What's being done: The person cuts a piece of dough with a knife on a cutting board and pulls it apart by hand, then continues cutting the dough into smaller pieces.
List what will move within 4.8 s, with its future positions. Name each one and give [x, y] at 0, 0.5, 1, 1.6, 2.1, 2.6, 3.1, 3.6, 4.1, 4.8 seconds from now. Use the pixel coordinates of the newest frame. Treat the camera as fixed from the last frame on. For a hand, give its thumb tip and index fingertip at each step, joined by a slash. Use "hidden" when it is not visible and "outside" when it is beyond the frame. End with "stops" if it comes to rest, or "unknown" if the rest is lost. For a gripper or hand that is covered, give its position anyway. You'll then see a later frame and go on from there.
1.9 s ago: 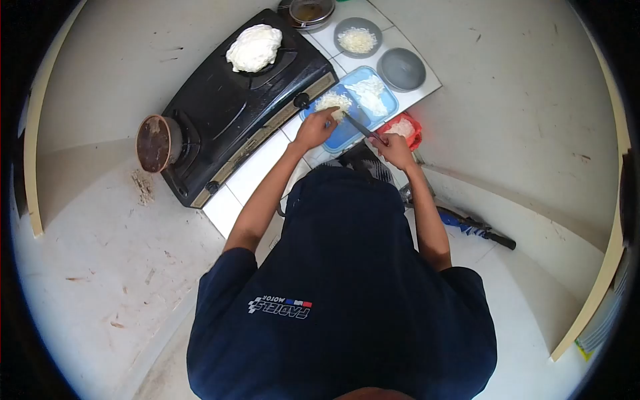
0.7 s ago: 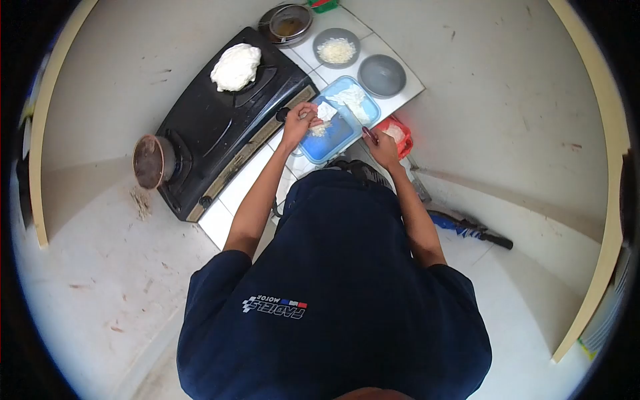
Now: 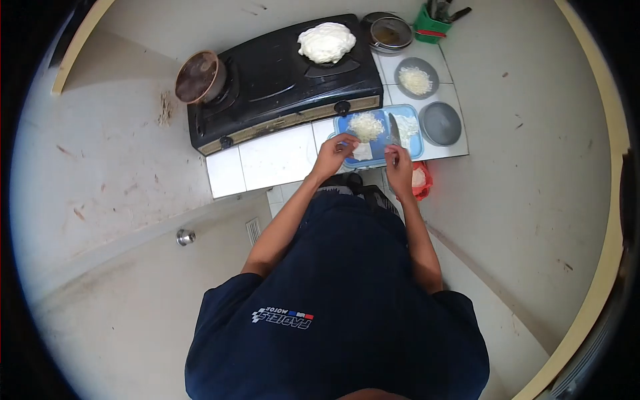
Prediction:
thin white piece of dough: [362, 151] [344, 157] [322, 143] [310, 144] [321, 147] [337, 148] [370, 152] [391, 159] [393, 158] [377, 153]
left hand: [354, 143]/[357, 140] [341, 149]/[342, 144] [317, 136]/[317, 133] [306, 135]/[306, 134] [316, 143]/[318, 140] [334, 149]/[336, 143] [369, 155]/[370, 150] [387, 159]/[390, 154] [390, 156]/[391, 154] [374, 155]/[374, 153]
right hand: [386, 153]/[389, 148] [348, 149]/[345, 147] [324, 136]/[323, 134] [310, 137]/[311, 137] [324, 146]/[324, 144] [339, 150]/[339, 145] [376, 154]/[377, 150] [393, 165]/[394, 159] [396, 162]/[397, 158] [392, 153]/[393, 148]

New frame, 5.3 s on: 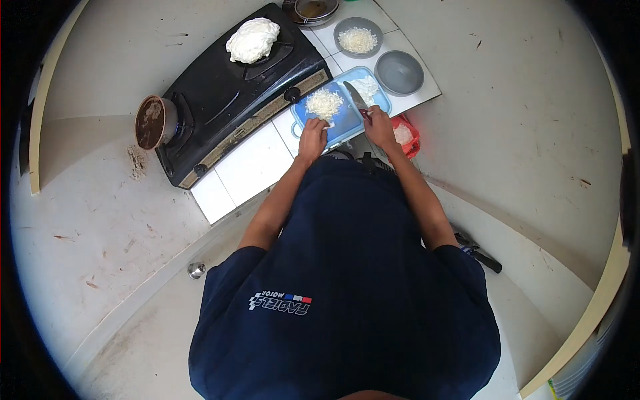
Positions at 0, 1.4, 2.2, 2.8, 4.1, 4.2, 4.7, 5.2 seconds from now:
kitchen knife with dark red handle: [360, 103] [353, 143] [354, 139] [348, 138] stops
right hand: [367, 118]/[371, 110] [357, 151]/[366, 147] [357, 149]/[366, 145] [350, 147]/[359, 143] [353, 148]/[361, 145] [352, 148]/[360, 144] [352, 145]/[359, 139] [350, 147]/[357, 144]

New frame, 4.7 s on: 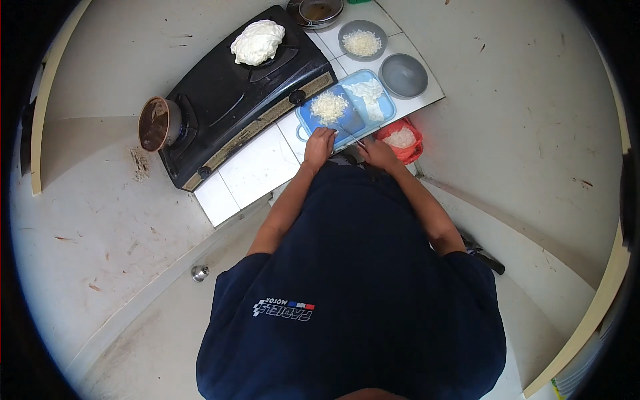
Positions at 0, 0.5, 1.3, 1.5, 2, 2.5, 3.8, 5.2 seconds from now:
right hand: [357, 148]/[364, 142] [355, 150]/[361, 147] [355, 150]/[362, 145] [352, 148]/[359, 144] [355, 149]/[362, 143] [350, 147]/[357, 143] [345, 152]/[353, 150] [341, 149]/[350, 148]

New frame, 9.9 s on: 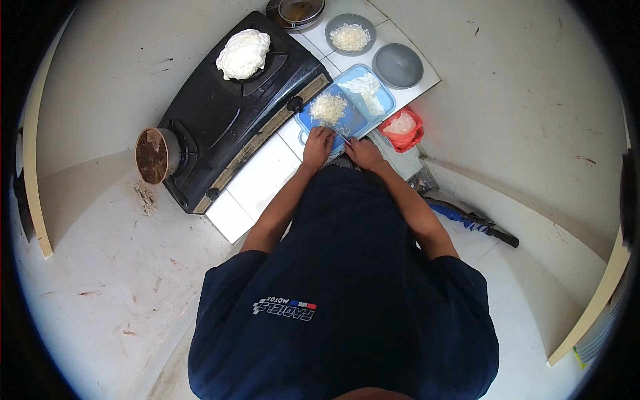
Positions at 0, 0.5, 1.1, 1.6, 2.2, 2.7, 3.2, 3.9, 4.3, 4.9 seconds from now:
kitchen knife with dark red handle: [343, 137] [345, 138] [348, 140] [345, 140] [341, 137] [348, 133] [349, 136] [343, 142] [352, 146] [351, 147]
right hand: [345, 147]/[352, 144] [347, 149]/[355, 148] [351, 150]/[358, 146] [348, 151]/[353, 148] [346, 148]/[353, 145] [356, 144]/[362, 138] [356, 149]/[364, 146] [346, 152]/[355, 151] [357, 156]/[366, 154] [358, 157]/[365, 154]

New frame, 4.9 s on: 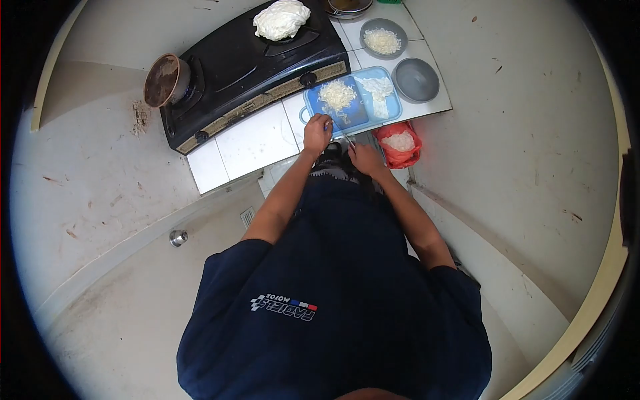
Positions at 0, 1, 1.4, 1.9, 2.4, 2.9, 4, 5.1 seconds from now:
kitchen knife with dark red handle: [346, 138] [341, 130] [351, 124] [342, 129] [347, 128] [352, 114] [364, 131] [365, 128]
left hand: [329, 123]/[330, 120] [329, 124]/[329, 122] [310, 126]/[312, 125] [301, 137]/[302, 137] [303, 134]/[303, 134] [343, 129]/[351, 111] [321, 129]/[318, 107] [325, 124]/[322, 112]
right hand: [349, 149]/[356, 149] [341, 139]/[347, 138] [356, 136]/[363, 135] [353, 137]/[359, 133] [356, 134]/[367, 131] [361, 123]/[370, 119] [372, 136]/[383, 132] [375, 134]/[385, 131]

